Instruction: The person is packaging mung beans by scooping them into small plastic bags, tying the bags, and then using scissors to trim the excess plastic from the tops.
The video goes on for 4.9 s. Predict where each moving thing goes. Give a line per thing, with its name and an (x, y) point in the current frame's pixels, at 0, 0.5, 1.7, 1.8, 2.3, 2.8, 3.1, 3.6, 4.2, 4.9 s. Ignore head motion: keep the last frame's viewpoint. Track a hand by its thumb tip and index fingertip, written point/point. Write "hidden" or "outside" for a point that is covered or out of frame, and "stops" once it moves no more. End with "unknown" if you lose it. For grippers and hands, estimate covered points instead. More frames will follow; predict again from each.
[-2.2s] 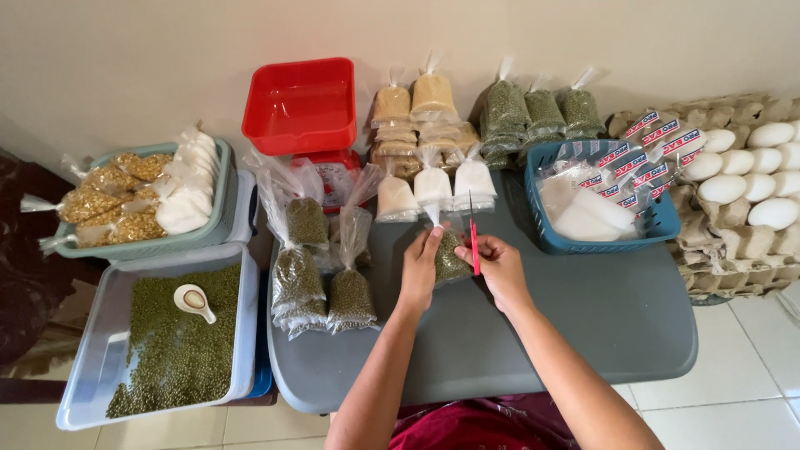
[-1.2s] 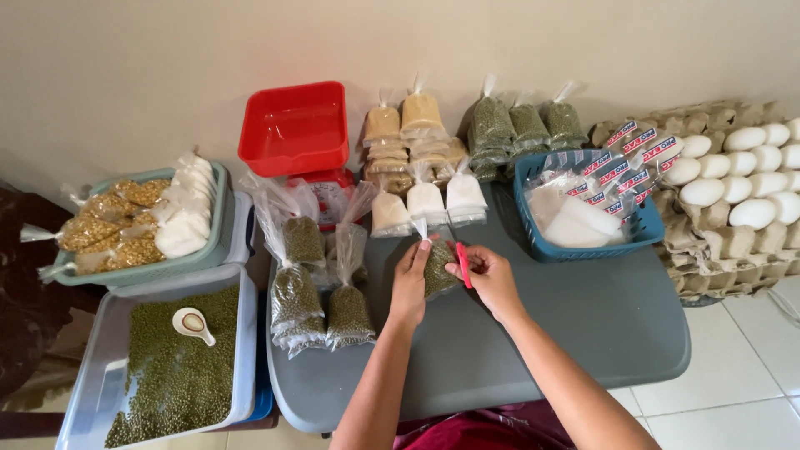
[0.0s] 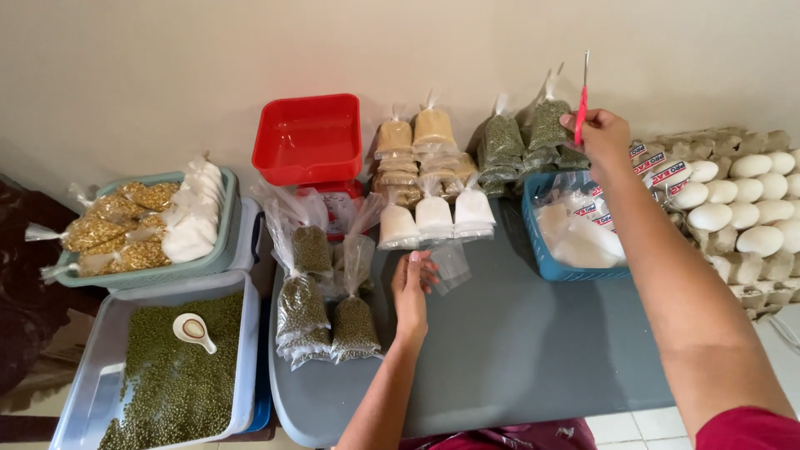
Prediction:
red-handled scissors: (582, 105) (564, 106) (538, 106) (516, 125) (473, 267) (466, 277) (454, 277) (479, 256) (480, 282) (496, 280)
small tied bag of mung beans: (549, 124) (537, 131) stops
small tied bag of mung beans: (354, 326) (354, 326) (354, 326) (354, 326) (352, 309) (349, 317) (367, 303) (442, 273) (453, 300) (452, 309)
left hand: (412, 253)/(429, 254) (413, 254)/(430, 256) (411, 251)/(432, 255) (420, 255)/(435, 258) (387, 338)/(370, 306) (346, 325)/(361, 305) (369, 323)/(379, 286) (463, 302)/(440, 247) (448, 278)/(456, 248) (454, 283)/(461, 254)
right hand: (555, 114)/(571, 117) (557, 126)/(570, 122) (518, 122)/(541, 113) (506, 140)/(516, 134) (472, 278)/(471, 272) (459, 294)/(467, 288) (445, 293)/(439, 284) (451, 281)/(458, 262) (464, 313)/(473, 291) (482, 293)/(490, 292)

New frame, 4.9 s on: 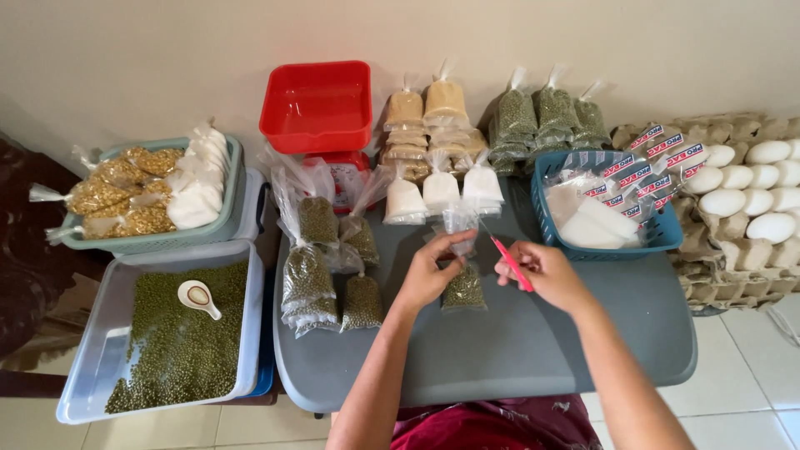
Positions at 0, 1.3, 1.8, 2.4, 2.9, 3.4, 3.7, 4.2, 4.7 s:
red-handled scissors: (509, 259) (507, 247) (508, 247) (503, 250) (520, 237) (499, 274) (498, 245) (473, 242) (470, 240)
small tied bag of mung beans: (462, 286) (465, 295) (466, 298) (468, 304) (468, 304) (473, 305) (469, 267) (452, 266) (454, 268)
left hand: (465, 261)/(474, 232) (478, 274)/(477, 228) (476, 276)/(477, 232) (479, 278)/(481, 232) (471, 274)/(461, 214) (483, 282)/(469, 216) (463, 229)/(449, 206) (455, 246)/(450, 244) (454, 246)/(451, 244)
right hand: (494, 272)/(502, 271) (510, 262)/(527, 259) (513, 261)/(530, 260) (507, 261)/(527, 264) (524, 258)/(536, 262) (479, 303)/(488, 275) (468, 266)/(482, 255) (448, 265)/(459, 252) (452, 263)/(460, 252)

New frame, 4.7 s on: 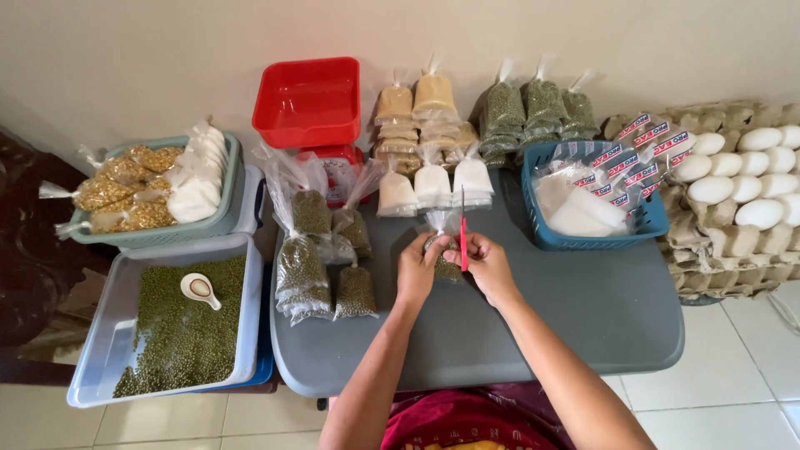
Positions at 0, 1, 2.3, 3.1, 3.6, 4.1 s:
red-handled scissors: (462, 231) (467, 240) (476, 223) (471, 245) (470, 245) (481, 242)
right hand: (445, 253)/(453, 243) (445, 257)/(460, 244) (454, 235)/(469, 223) (445, 263)/(457, 248) (449, 264)/(460, 250) (456, 257)/(467, 247)

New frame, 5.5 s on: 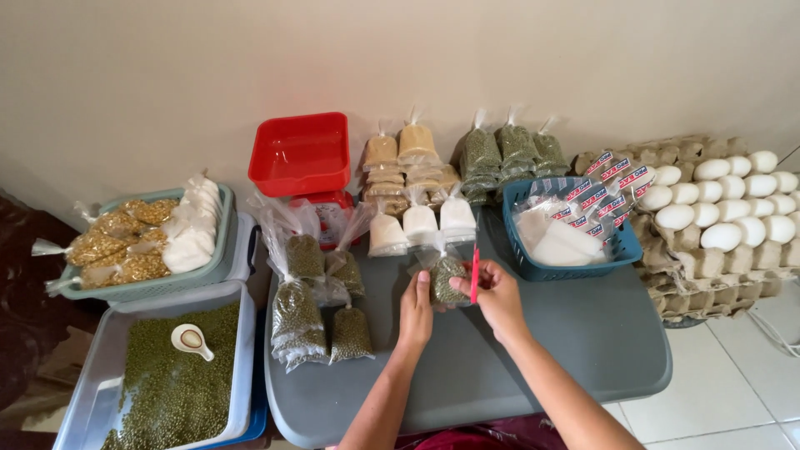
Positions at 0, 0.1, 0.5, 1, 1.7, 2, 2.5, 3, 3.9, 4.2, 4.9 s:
red-handled scissors: (475, 262) (490, 243) (608, 107) (581, 111) (574, 112) (544, 124) (550, 120) (530, 137) (501, 249) (497, 250) (457, 286)
small tied bag of mung beans: (449, 280) (460, 263) (571, 132) (551, 137) (543, 143) stops
small tied bag of mung beans: (294, 309) (294, 309) (294, 309) (294, 309) (294, 309) (294, 309) (294, 309) (294, 309) (294, 309) (285, 304) (304, 296)
left hand: (423, 271)/(438, 271) (419, 272)/(438, 269) (421, 273)/(440, 272) (422, 278)/(442, 278) (426, 278)/(443, 278) (427, 279)/(444, 278) (422, 279)/(440, 278) (429, 279)/(443, 279) (403, 309)/(403, 293) (263, 295)/(249, 290) (322, 299)/(286, 291)
right hand: (447, 282)/(461, 269) (463, 262)/(478, 252) (569, 124)/(592, 125) (559, 132)/(569, 129) (561, 127)/(572, 122) (550, 144)/(549, 131) (543, 137)/(553, 132) (509, 152)/(523, 144) (507, 259)/(510, 244) (491, 261)/(506, 244) (438, 302)/(453, 286)

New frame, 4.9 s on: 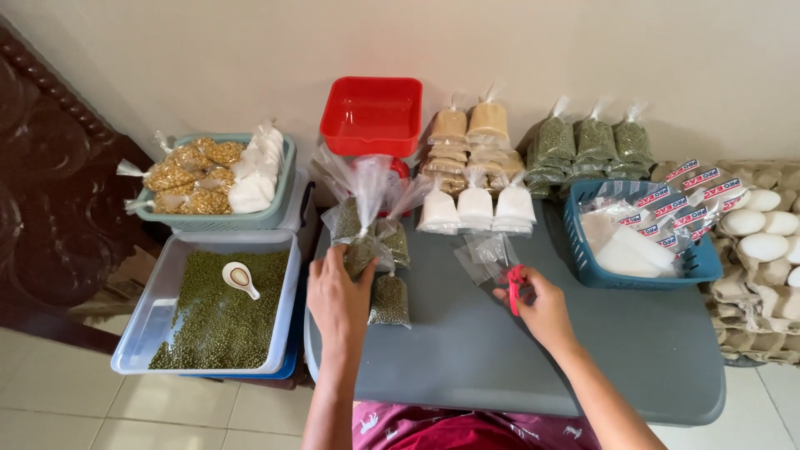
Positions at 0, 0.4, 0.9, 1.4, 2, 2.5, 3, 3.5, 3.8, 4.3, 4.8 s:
red-handled scissors: (512, 278) (532, 243) (534, 233) (541, 238) (537, 233) (538, 207) (540, 198) (548, 244) (545, 241) stops
small tied bag of mung beans: (360, 259) (490, 292) (502, 306) (503, 307) (502, 308) (502, 306) (500, 297) (495, 284) stops
left hand: (378, 266)/(346, 251) (511, 312)/(494, 268) (520, 275)/(513, 275) (510, 272)/(505, 280) (512, 276)/(503, 277) (509, 275)/(500, 277) (504, 267)/(502, 263) (494, 252)/(501, 227) (501, 254)/(512, 218) (506, 258)/(518, 219) (509, 259)/(520, 220)
right hand: (490, 290)/(508, 277) (503, 255)/(509, 248) (503, 246)/(513, 244) (507, 242)/(519, 245) (503, 241)/(516, 243) (506, 216)/(519, 213) (509, 210)/(520, 202) (551, 260)/(568, 264) (550, 257)/(562, 264) (543, 251)/(556, 256) (544, 253)/(562, 259)

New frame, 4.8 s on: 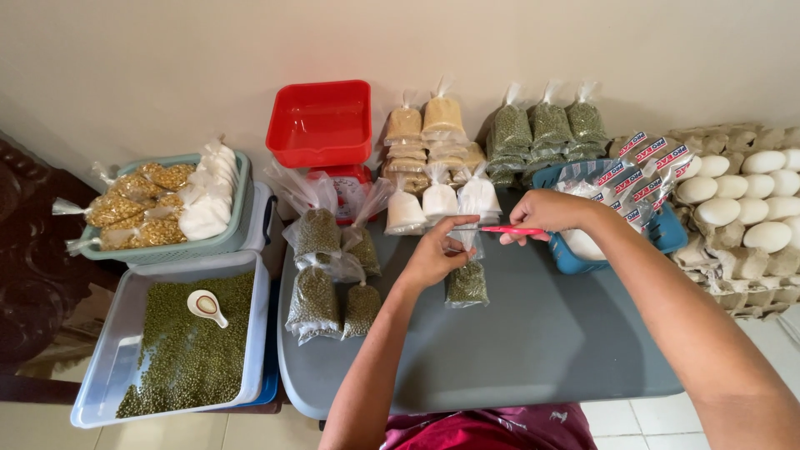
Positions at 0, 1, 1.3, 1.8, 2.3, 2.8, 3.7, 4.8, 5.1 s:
red-handled scissors: (502, 230) (515, 214) (475, 258) (468, 243) (467, 241) (475, 237) (474, 240) (467, 243) (467, 244)
small tied bag of mung beans: (465, 283) (466, 287) (456, 276) (454, 268) (451, 265) stops
left hand: (471, 254)/(477, 214) (464, 258)/(463, 213) (459, 255)/(446, 213) (459, 243)/(456, 248) (444, 237)/(443, 242) (445, 239)/(447, 238) (449, 238)/(447, 239) (443, 237)/(446, 250) (444, 236)/(447, 249)
right hand: (504, 245)/(523, 248) (517, 228)/(513, 220) (455, 287)/(467, 263) (447, 265)/(455, 253) (445, 258)/(453, 250) (452, 254)/(461, 248) (445, 262)/(459, 251) stops

